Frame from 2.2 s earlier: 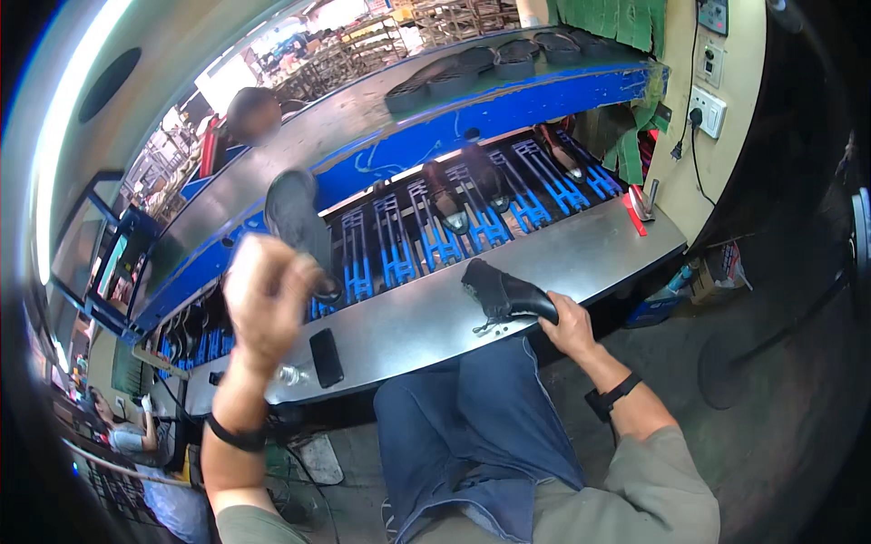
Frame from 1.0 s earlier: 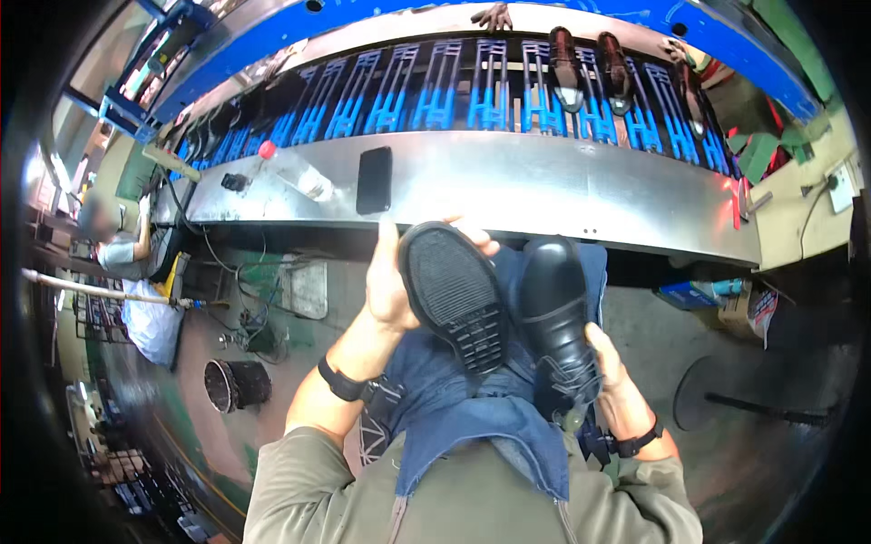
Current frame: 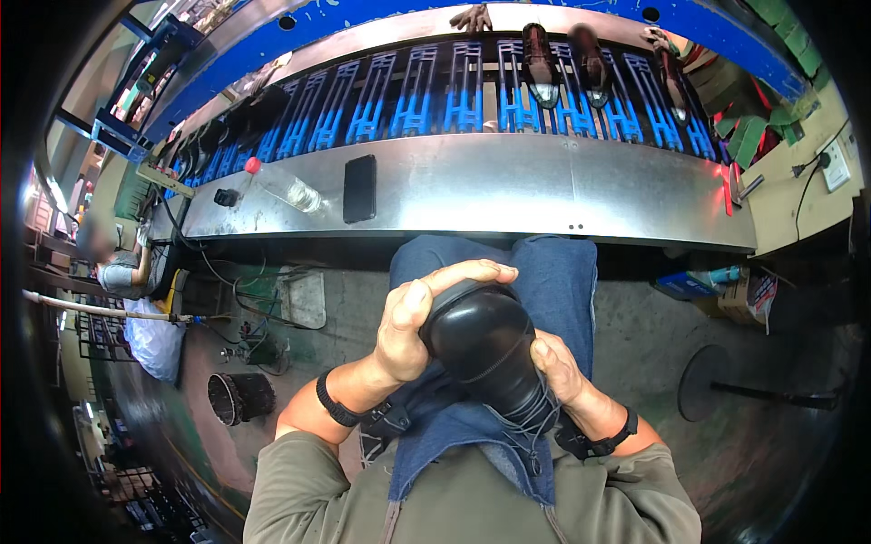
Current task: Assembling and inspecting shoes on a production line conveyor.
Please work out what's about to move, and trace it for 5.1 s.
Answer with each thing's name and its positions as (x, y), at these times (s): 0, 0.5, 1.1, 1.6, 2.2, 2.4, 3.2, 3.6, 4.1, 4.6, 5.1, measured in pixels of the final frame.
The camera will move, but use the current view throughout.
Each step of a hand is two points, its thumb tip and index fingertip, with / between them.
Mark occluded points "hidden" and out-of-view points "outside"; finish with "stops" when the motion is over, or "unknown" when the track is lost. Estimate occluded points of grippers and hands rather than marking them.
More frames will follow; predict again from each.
black lace-up shoe on a green last: (493, 351) (498, 356) (509, 340) (550, 325) (452, 292) (426, 313) (444, 331) (473, 294) (501, 260) (497, 231) (504, 218)
black rubber sole: (442, 305) (445, 316) (466, 292) (517, 283) (501, 273) (478, 309) (488, 322) (495, 318) (503, 313) (498, 272) (502, 249)
left hand: (406, 281)/(494, 276) (420, 296)/(501, 286) (507, 337)/(461, 240) (523, 307)/(517, 244) (447, 271)/(443, 230) (397, 264)/(437, 258) (418, 266)/(461, 276) (430, 240)/(471, 241) (498, 312)/(480, 276) (496, 266)/(485, 245) (500, 252)/(493, 221)
right hand: (536, 341)/(494, 332) (537, 346)/(496, 338) (543, 328)/(503, 337) (548, 311)/(524, 315) (486, 320)/(486, 296) (487, 309)/(495, 293) (494, 373)/(504, 318) (465, 359)/(431, 350) (494, 271)/(496, 223) (509, 278)/(519, 238) (512, 263)/(521, 222)

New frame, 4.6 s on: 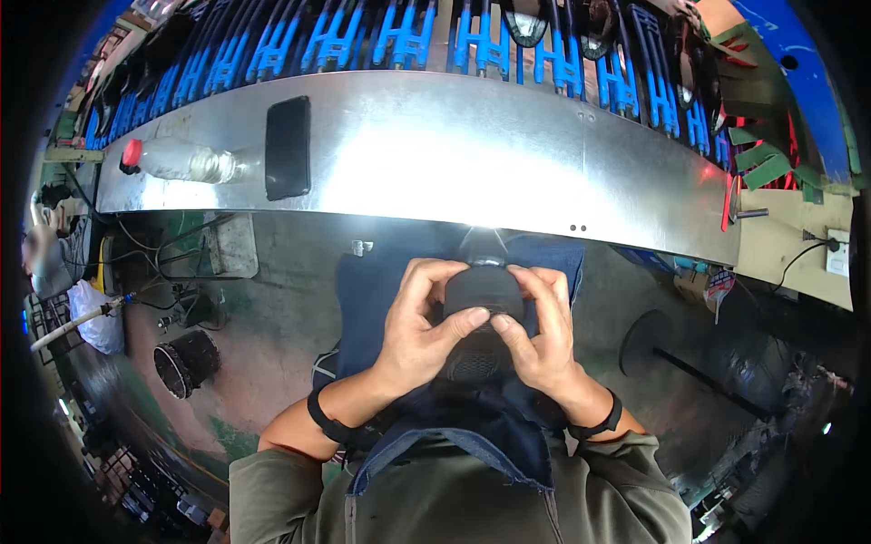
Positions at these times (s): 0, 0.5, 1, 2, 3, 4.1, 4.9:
black lace-up shoe on a green last: (483, 256) (492, 230) (518, 369) (517, 455) (465, 398) (593, 267) (292, 18)
black rubber sole: (482, 320) (488, 285) (499, 404) (456, 411) (510, 347) (569, 309) hidden
dark leather shoe upper on a last: (525, 16) (525, 16) (525, 16) (525, 16) (525, 16) (525, 16) (543, 0)
left hand: (480, 313)/(464, 275) (485, 289)/(477, 236) (502, 368)/(518, 314) (533, 442)/(447, 314) (448, 363)/(458, 307) (530, 314)/(556, 236) (395, 67)/(391, 9)
right hand: (494, 323)/(513, 271) (498, 297)/(518, 244) (508, 377)/(488, 347) (537, 466)/(530, 361) (477, 390)/(533, 331) (678, 246)/(627, 227) (568, 53)/(557, 36)

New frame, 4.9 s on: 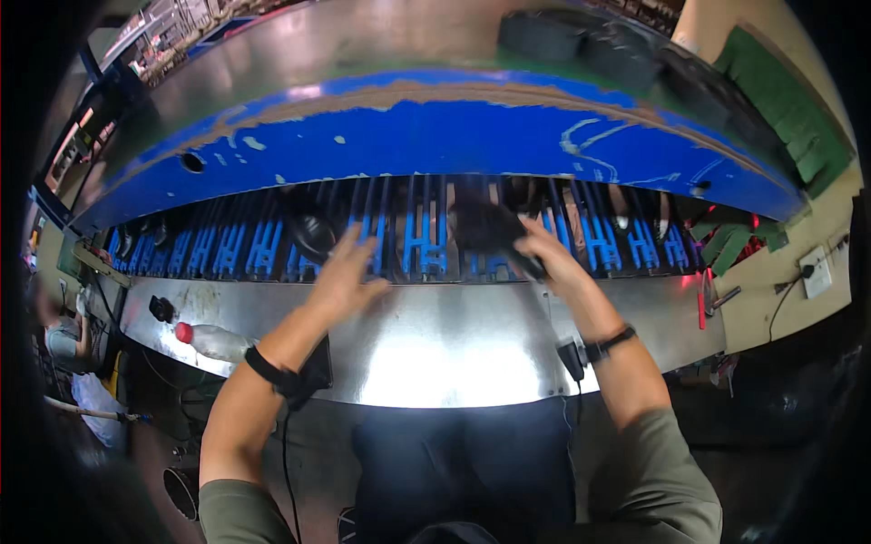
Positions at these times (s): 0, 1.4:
dark leather shoe upper on a last: (487, 224) outside
left hand: (387, 283)/(378, 232) (410, 497)/(396, 490)
right hand: (523, 248)/(516, 225) (557, 478)/(568, 457)

